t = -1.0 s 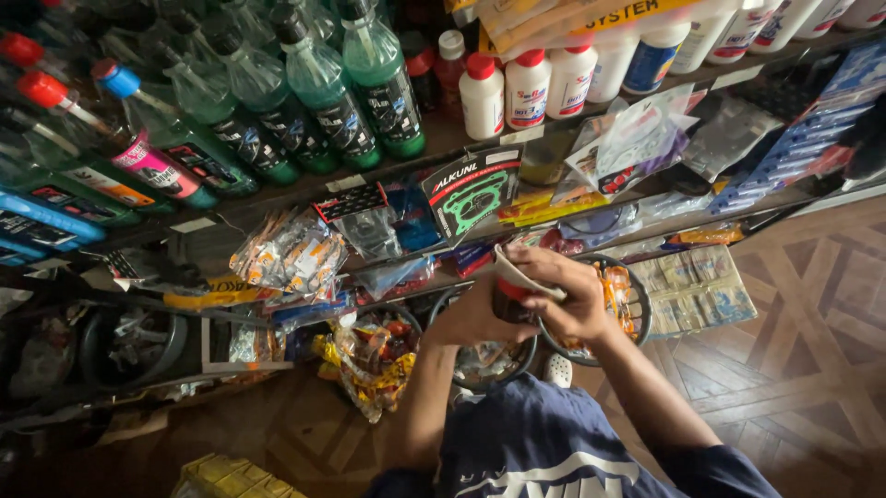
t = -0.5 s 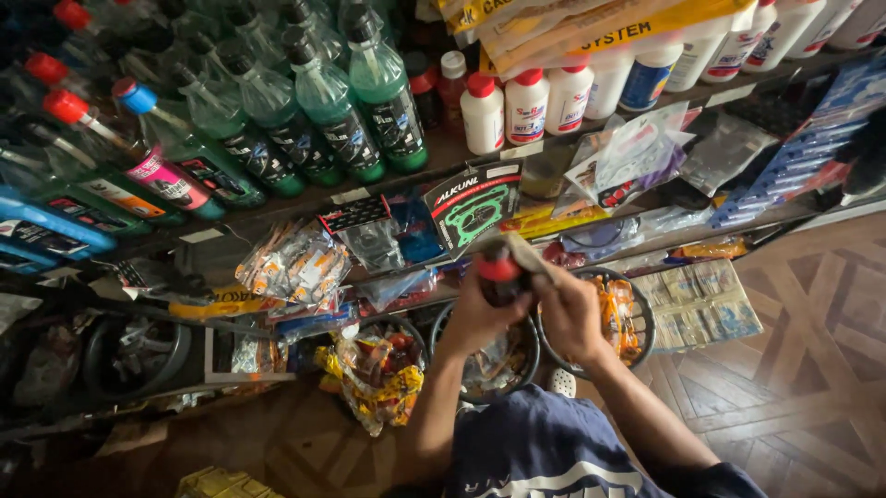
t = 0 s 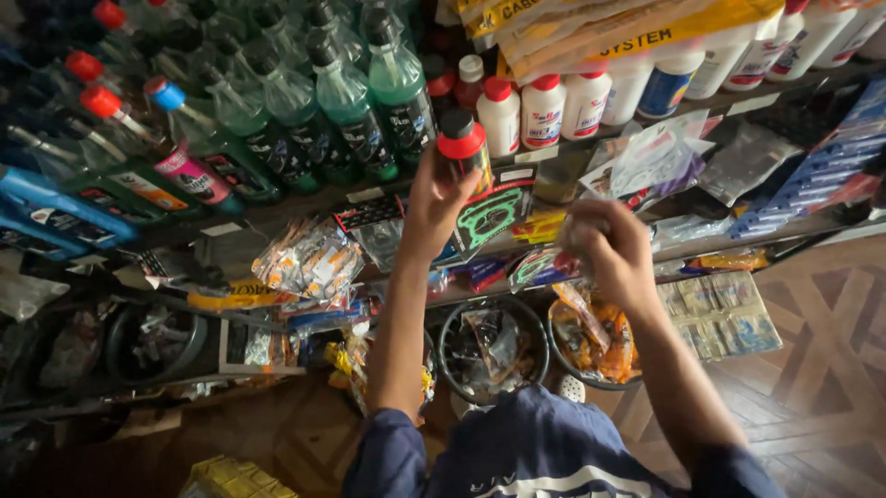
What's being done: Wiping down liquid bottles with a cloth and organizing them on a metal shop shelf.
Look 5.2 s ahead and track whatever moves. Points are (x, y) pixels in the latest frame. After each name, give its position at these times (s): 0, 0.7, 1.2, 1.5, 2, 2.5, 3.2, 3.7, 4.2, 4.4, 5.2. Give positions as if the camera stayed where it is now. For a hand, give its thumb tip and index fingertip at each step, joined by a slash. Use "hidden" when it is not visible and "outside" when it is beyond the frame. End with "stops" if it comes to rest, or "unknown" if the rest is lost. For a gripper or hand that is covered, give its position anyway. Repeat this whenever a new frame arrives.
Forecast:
small dark bottle with red top and black cap: (464, 155) (462, 147) (456, 131) (463, 127) stops
white bottle with red cap: (498, 119) (498, 119) (498, 119) (498, 119) (494, 120) (499, 110) (525, 223) (539, 252) (556, 291) (557, 291) (493, 310)
grey wiping cloth: (580, 246) hidden hidden hidden hidden hidden (598, 217) (591, 339) hidden hidden hidden
left hand: (481, 176)/(466, 137) (462, 194)/(441, 150) (469, 200)/(451, 160) (480, 203)/(462, 158) (481, 215)/(461, 174) (480, 221)/(464, 183) (550, 247)/(541, 211) (552, 270)/(551, 246) (564, 309)/(566, 288) (570, 300)/(570, 286) (515, 332)/(512, 306)
right hand: (568, 234)/(563, 219) (455, 128)/(455, 103) (454, 112)/(472, 94) (506, 92)/(484, 60) (518, 97)/(480, 62) (539, 79)/(528, 69) (603, 196)/(590, 183) (606, 307)/(598, 308) (606, 279)/(585, 259) (587, 271)/(579, 277) (581, 324)/(580, 326)

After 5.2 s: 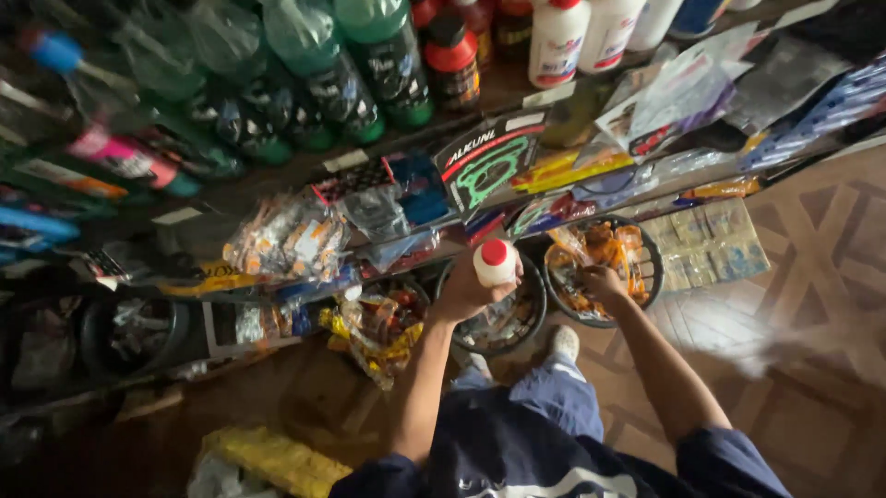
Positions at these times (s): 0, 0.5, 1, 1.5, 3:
white bottle with red cap: (496, 266) (471, 283) (464, 280) (480, 285) (532, 294)
grey wiping cloth: hidden hidden (496, 279) (523, 277) (607, 293)
left hand: (522, 288)/(517, 259) (487, 298)/(479, 273) (480, 292)/(474, 273) (498, 298)/(492, 277) (556, 309)/(544, 281)
right hand: (581, 262)/(580, 263) (514, 297)/(521, 298) (497, 278)/(498, 277) (527, 258)/(522, 258) (611, 280)/(617, 260)

